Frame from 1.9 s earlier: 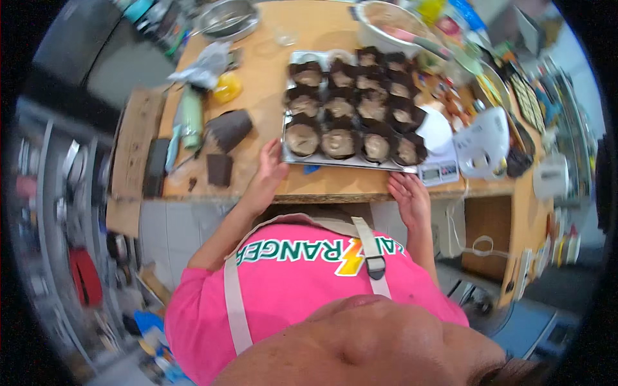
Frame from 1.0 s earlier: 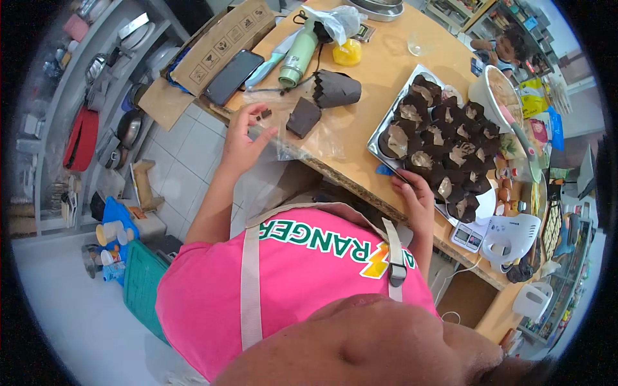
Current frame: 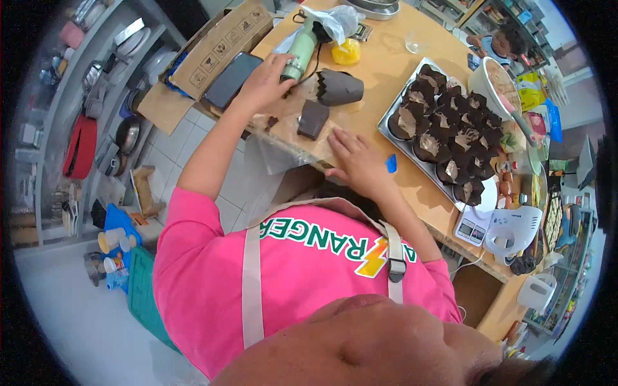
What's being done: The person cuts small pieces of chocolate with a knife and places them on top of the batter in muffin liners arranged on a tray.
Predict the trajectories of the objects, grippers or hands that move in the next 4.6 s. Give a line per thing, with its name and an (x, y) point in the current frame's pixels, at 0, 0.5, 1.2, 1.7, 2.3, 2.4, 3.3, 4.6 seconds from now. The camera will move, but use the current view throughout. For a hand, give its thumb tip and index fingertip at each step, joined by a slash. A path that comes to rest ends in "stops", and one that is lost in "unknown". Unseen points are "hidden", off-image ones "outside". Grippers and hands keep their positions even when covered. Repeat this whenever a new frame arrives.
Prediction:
dark chocolate block: (313, 120) (347, 118) (349, 126) stops
clear plastic sheet: (299, 131) (334, 130) (327, 138) (332, 132) stops
small chocolate chunk: (272, 122) (305, 126) (307, 122) (301, 123) (293, 124) (286, 121) (416, 100) (425, 109)
left hand: (295, 78)/(292, 55) (312, 113)/(311, 98) (308, 125)/(313, 113) (309, 124)/(312, 118) (297, 125)/(302, 117) (292, 123)/(296, 115) (408, 96)/(410, 90) (411, 111)/(411, 105)
right hand: (329, 169)/(333, 134) (364, 156)/(369, 131) (323, 96)/(317, 92) (413, 108)/(410, 96) (436, 105)/(432, 94) (432, 104)/(429, 95) (416, 104)/(417, 93) (423, 113)/(423, 106)

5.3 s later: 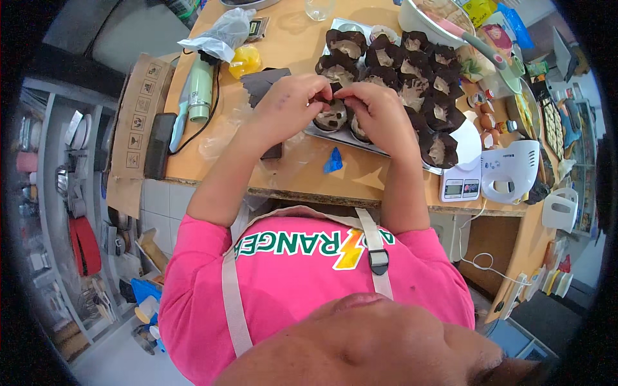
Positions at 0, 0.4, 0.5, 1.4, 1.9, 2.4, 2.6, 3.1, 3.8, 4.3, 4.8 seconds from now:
left hand: (322, 102)/(323, 93) (326, 95)/(327, 86) (325, 94)/(326, 84) (323, 99)/(330, 92) (319, 103)/(323, 97) (319, 112)/(323, 107) (319, 113)/(326, 106) (316, 112)/(323, 106) (331, 102)/(338, 96) (310, 89)/(322, 76) (211, 127)/(203, 114)
right hand: (351, 101)/(341, 93) (340, 99)/(338, 82) (339, 97)/(339, 80) (346, 96)/(343, 90) (345, 94)/(347, 86) (344, 92)/(348, 85) (345, 90)/(348, 85) (344, 89)/(350, 85) (347, 87)/(351, 83) (354, 85)/(353, 78) (348, 86)/(349, 77)

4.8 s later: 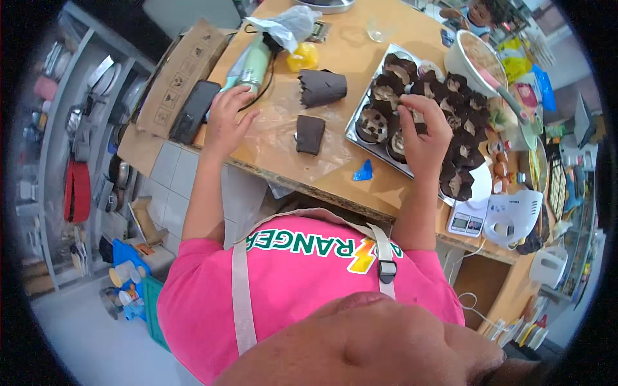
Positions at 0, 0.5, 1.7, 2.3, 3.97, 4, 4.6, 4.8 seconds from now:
dark chocolate block: (310, 134) (310, 134) (310, 134) hidden (299, 121) (297, 120) (290, 121) (295, 125)
kitchen knife with teal handle: (233, 77) (233, 77) (225, 69) (331, 83) (336, 158) (336, 158) (350, 148) (369, 147)
left hand: (256, 108)/(253, 92) (229, 75)/(222, 61) (219, 90)/(211, 76) (307, 159)/(288, 142) (298, 140)/(281, 100) (297, 139)/(280, 100) (298, 139)/(279, 97) (310, 110)/(295, 71)
right hand: (399, 107)/(404, 99) (371, 142)/(372, 135) (372, 173)/(374, 165) (317, 164)/(325, 129) (343, 179)/(351, 172) (343, 181)/(351, 175) (355, 179)/(359, 155) (360, 181)/(369, 156)

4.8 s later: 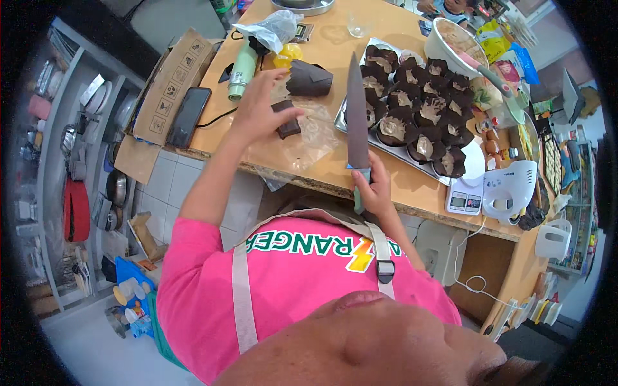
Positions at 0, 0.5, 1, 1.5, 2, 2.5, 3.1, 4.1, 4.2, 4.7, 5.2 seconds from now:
dark chocolate block: (286, 120) (286, 120) (280, 110) (293, 124) (292, 125) (292, 125) (292, 125) (292, 125) (292, 125) (292, 125) (295, 129)
kitchen knife with teal handle: (358, 135) (362, 135) (330, 152) (337, 139) (318, 132) (317, 133) (315, 135) (315, 140) (315, 140) (316, 138) (323, 141)
stack of brown paper liners: (310, 79) (322, 73) stops
left hand: (298, 106)/(280, 69) (314, 92)/(311, 69) (285, 121)/(268, 90) (305, 142)/(291, 108) (322, 53)/(319, 28) (326, 64)/(323, 42) (326, 72)/(324, 52) (324, 77)/(324, 56) (324, 77)/(323, 56) (324, 79)/(323, 56) (316, 114)/(310, 81)
right hand: (353, 169)/(360, 145) (355, 166)/(361, 144) (335, 166)/(340, 159) (343, 161)/(349, 152) (330, 152)/(338, 146) (329, 154)/(336, 149) (331, 160)/(336, 152) (327, 167)/(335, 157) (327, 166)/(333, 156) (330, 161)/(333, 153) (328, 152)/(335, 147)

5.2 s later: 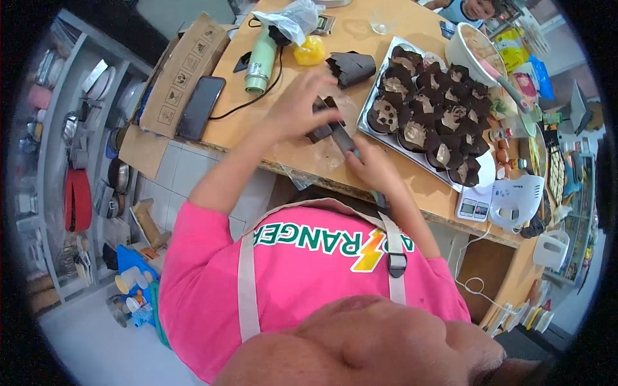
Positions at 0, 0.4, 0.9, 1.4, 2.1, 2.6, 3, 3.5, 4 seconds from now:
left hand: (340, 113)/(334, 78) (323, 99)/(310, 62) (333, 58)/(330, 38) (337, 55)/(336, 39) (338, 59)/(338, 45) (337, 67)/(339, 51) (337, 69)/(341, 50) (336, 71)/(342, 53) (337, 74)/(340, 50)
right hand: (347, 151)/(354, 146) (356, 154)/(366, 149) (351, 162)/(360, 156) (351, 161)/(360, 156) (353, 161)/(359, 154) (356, 165)/(362, 157) (355, 167)/(361, 159) (351, 171)/(358, 161) (351, 167)/(356, 161)

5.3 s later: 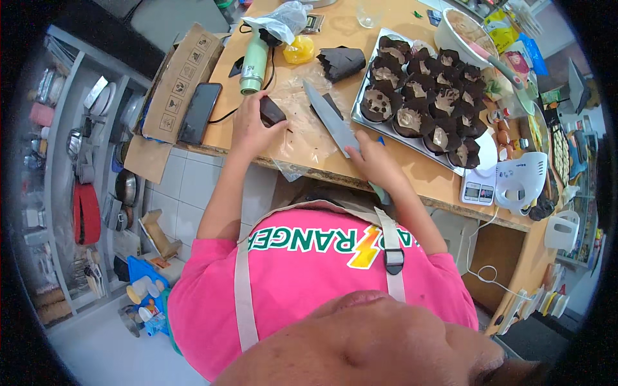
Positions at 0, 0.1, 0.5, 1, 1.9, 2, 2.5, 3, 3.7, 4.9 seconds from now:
dark chocolate block: (271, 112) (273, 111) (300, 111) stops
kitchen knife with teal handle: (341, 135) (340, 135) (342, 142) (350, 132) (355, 129) (356, 129) (362, 131) (367, 132) (368, 132) (335, 135)
flat chocolate slice: (332, 105) (332, 105) (332, 105) (332, 105) (326, 121) (326, 122) (323, 130) stops
flat chocolate slice: hidden hidden (328, 122) (320, 107) (306, 81) (304, 80) (303, 90) (305, 92) (320, 83) (328, 93)
left hand: (284, 119)/(263, 87) (288, 115)/(269, 82) (333, 135)/(334, 108) (318, 108)/(299, 80) (311, 93)/(302, 64) (311, 91)/(301, 64) (327, 141)/(317, 113) (304, 98)/(306, 73) (324, 90)/(314, 62) (337, 79)/(345, 57)
right hand: (347, 147)/(358, 142) (346, 147)/(358, 140) (343, 149)/(355, 139) (352, 150)/(362, 143) (356, 152)/(361, 145) (356, 152)/(361, 146) (365, 154)/(368, 147) (368, 153)/(372, 147) (369, 152)/(373, 148) (352, 152)/(354, 149)

